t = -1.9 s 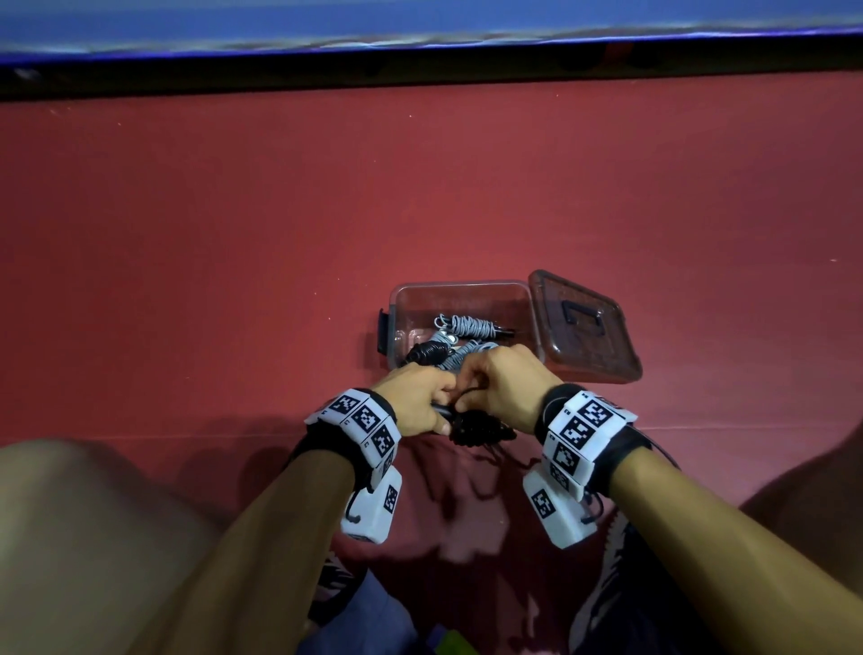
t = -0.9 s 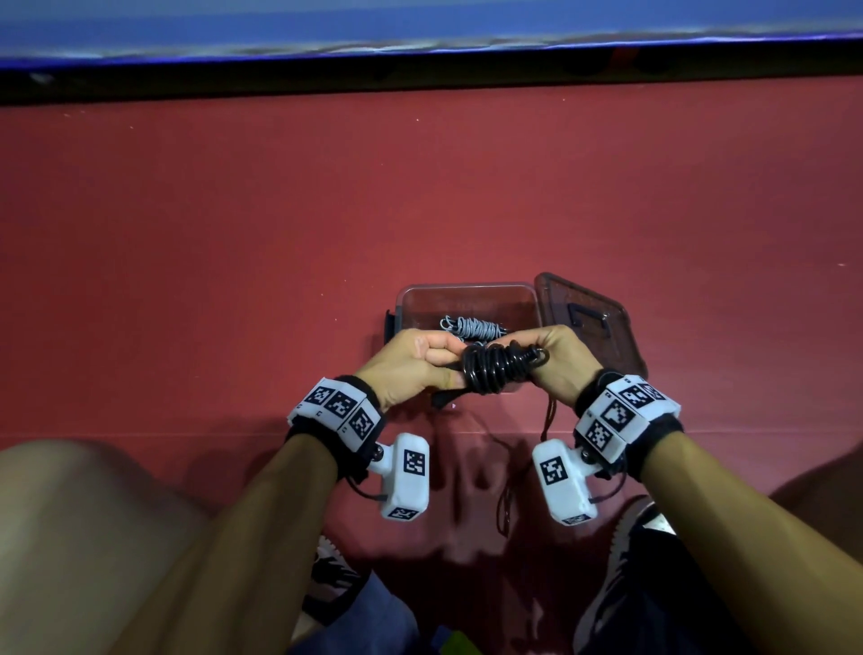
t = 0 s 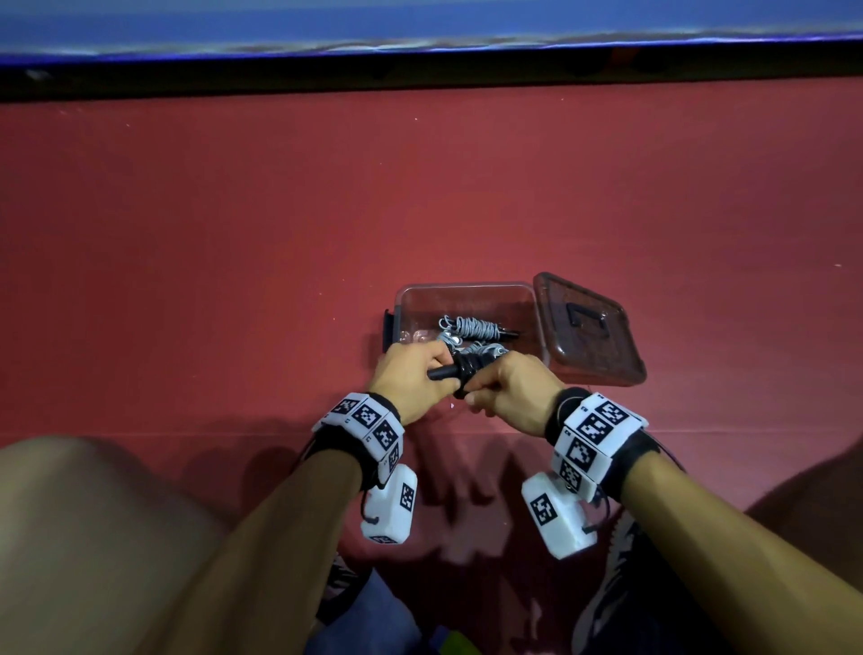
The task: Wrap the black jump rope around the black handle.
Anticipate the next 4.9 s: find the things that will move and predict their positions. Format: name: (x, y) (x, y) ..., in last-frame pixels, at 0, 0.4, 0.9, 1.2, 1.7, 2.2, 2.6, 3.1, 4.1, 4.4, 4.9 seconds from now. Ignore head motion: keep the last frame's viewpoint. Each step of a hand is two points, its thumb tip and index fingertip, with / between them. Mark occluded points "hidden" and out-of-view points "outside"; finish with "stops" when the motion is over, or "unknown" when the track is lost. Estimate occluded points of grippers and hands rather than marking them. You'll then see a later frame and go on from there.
black jump rope with black handles: (469, 370) (471, 407) (489, 414) (485, 410) (475, 406) (464, 391) (454, 387) (461, 372) (461, 358) (465, 369) (465, 364)
left hand: (455, 385)/(450, 377) (454, 409)/(453, 398) (460, 418)/(472, 401) (458, 409)/(464, 389) (459, 389)/(446, 354) (446, 353)/(440, 377) (450, 346)/(438, 366) (488, 394)/(483, 351) (462, 373)/(472, 339) (457, 382)/(455, 361) (463, 384)/(472, 357)
right hand: (468, 401)/(469, 408) (473, 403)/(466, 400) (469, 386)/(468, 386) (471, 380)/(480, 393) (470, 379)/(476, 391) (486, 367)/(476, 375) (480, 367)/(472, 384) (480, 356)/(476, 372) (485, 353)/(474, 334) (483, 361)/(482, 368) (484, 360)/(490, 362)

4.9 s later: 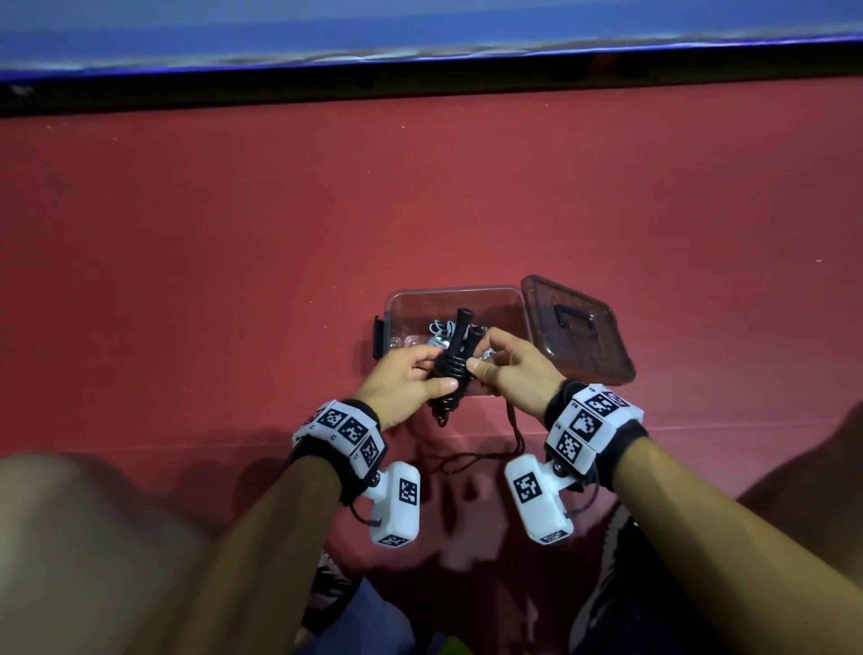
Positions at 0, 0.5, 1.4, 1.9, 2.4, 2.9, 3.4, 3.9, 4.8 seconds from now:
left hand: (452, 388)/(459, 360) (441, 362)/(452, 349) (444, 376)/(452, 345) (467, 385)/(453, 353) (450, 377)/(450, 346) (466, 400)/(465, 365) (452, 388)/(457, 363) (435, 373)/(447, 344) (455, 378)/(448, 355)
right hand: (471, 363)/(477, 365) (469, 359)/(483, 363) (471, 353)/(460, 340) (468, 354)/(460, 355) (468, 351)/(458, 344) (465, 364)/(474, 364) (464, 369)/(472, 366) (471, 361)/(460, 363) (470, 364)/(467, 357)

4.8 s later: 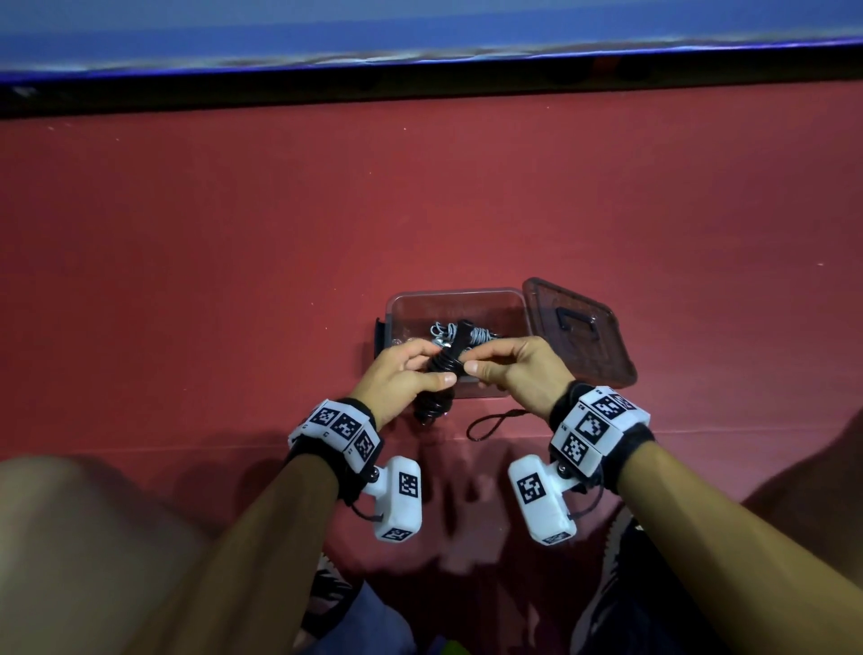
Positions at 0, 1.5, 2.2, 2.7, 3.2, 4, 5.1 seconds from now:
left hand: (457, 381)/(450, 358) (449, 371)/(448, 349) (460, 385)/(460, 347) (471, 395)/(458, 355) (462, 386)/(458, 354) (447, 373)/(452, 350) (473, 384)/(466, 348)
right hand: (472, 367)/(468, 361) (474, 354)/(470, 363) (479, 359)/(465, 354) (473, 365)/(469, 357) (477, 363)/(465, 363) (474, 354)/(468, 367) (477, 350)/(482, 366)

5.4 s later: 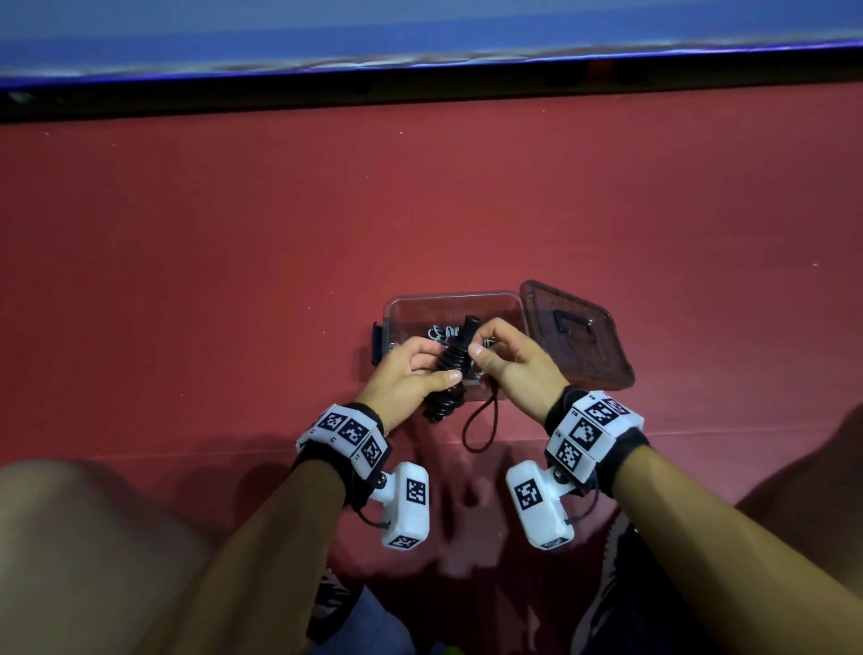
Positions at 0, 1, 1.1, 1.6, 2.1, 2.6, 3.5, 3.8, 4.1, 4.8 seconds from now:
left hand: (456, 376)/(449, 353) (453, 374)/(455, 356) (452, 375)/(455, 352) (464, 384)/(453, 343) (452, 369)/(453, 339) (467, 381)/(456, 346) (459, 388)/(452, 357) (452, 386)/(458, 354) (467, 388)/(462, 353) (437, 374)/(448, 351)
right hand: (473, 351)/(477, 357) (469, 349)/(466, 366) (471, 350)/(477, 373) (465, 355)/(478, 372) (475, 352)/(485, 361) (465, 356)/(489, 363) (472, 368)/(458, 356) (454, 365)/(469, 362) (461, 364)/(465, 365) (470, 364)/(476, 364)

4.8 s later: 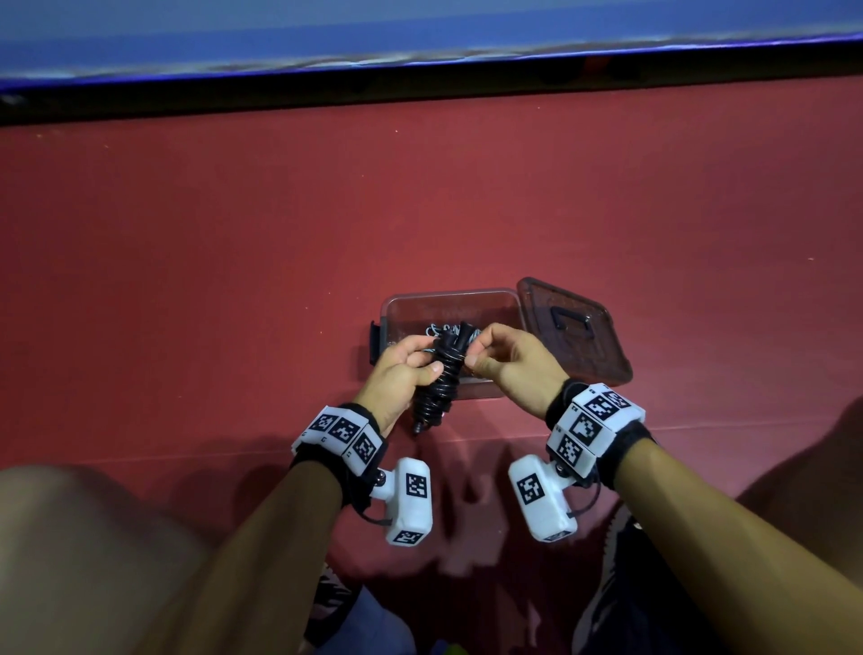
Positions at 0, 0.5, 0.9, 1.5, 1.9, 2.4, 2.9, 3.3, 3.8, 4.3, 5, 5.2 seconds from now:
black jump rope with black handles: (441, 377) (437, 378) (435, 369) (431, 379) (441, 386) (447, 391) (440, 397) (439, 394) (437, 392) (434, 386) (421, 388) (421, 389)
left hand: (435, 373)/(445, 349) (462, 372)/(447, 350) (445, 351)/(447, 342) (439, 361)/(441, 339) (464, 367)/(467, 345) (458, 368)/(452, 356) (458, 374)/(462, 361) (455, 367)/(467, 354) (458, 361)/(468, 346) (451, 350)/(454, 344) (445, 364)/(436, 355) (450, 364)/(438, 353)
right hand: (468, 362)/(474, 362) (464, 363)/(456, 358) (476, 362)/(467, 350) (466, 357)/(467, 343) (452, 362)/(451, 336) (469, 347)/(469, 341) (468, 361)/(471, 339) (466, 354)/(467, 353) (466, 352)/(467, 356) (470, 351)/(468, 348) (466, 359)/(464, 344) (466, 359)/(463, 343)

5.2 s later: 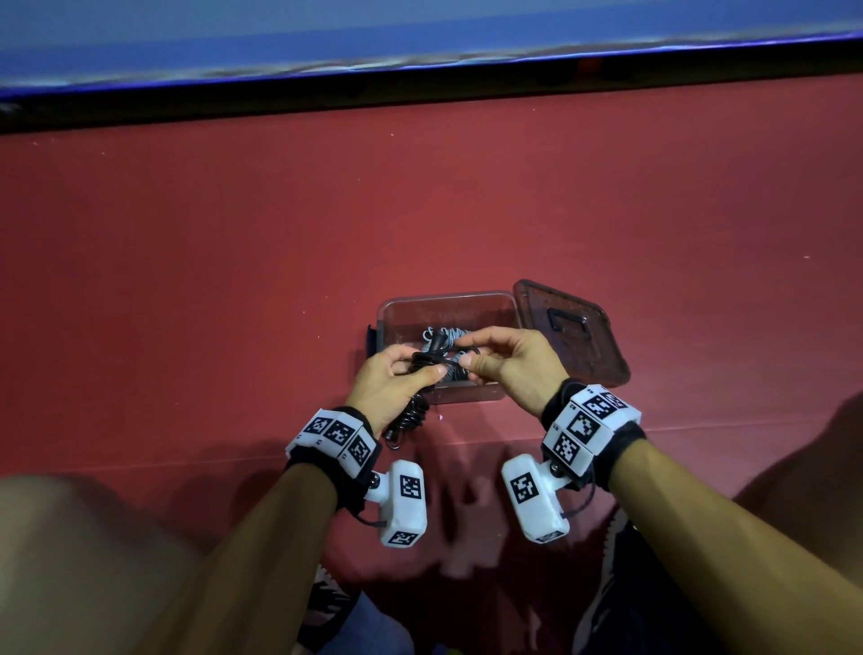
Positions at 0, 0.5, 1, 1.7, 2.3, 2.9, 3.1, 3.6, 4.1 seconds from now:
black jump rope with black handles: (417, 393) (428, 395) (432, 387) (436, 391) (435, 394) (438, 396) (436, 398) (438, 400) (445, 400)
left hand: (445, 368)/(434, 357) (443, 365)/(447, 359) (441, 371)/(449, 352) (449, 376)/(443, 357) (438, 376)/(448, 357) (444, 381)/(446, 353) (444, 382)/(448, 351) (459, 386)/(457, 360) (448, 381)/(462, 356)
right hand: (461, 363)/(458, 347) (457, 368)/(457, 347) (470, 346)/(468, 357) (460, 368)/(459, 359) (467, 359)/(464, 349) stops

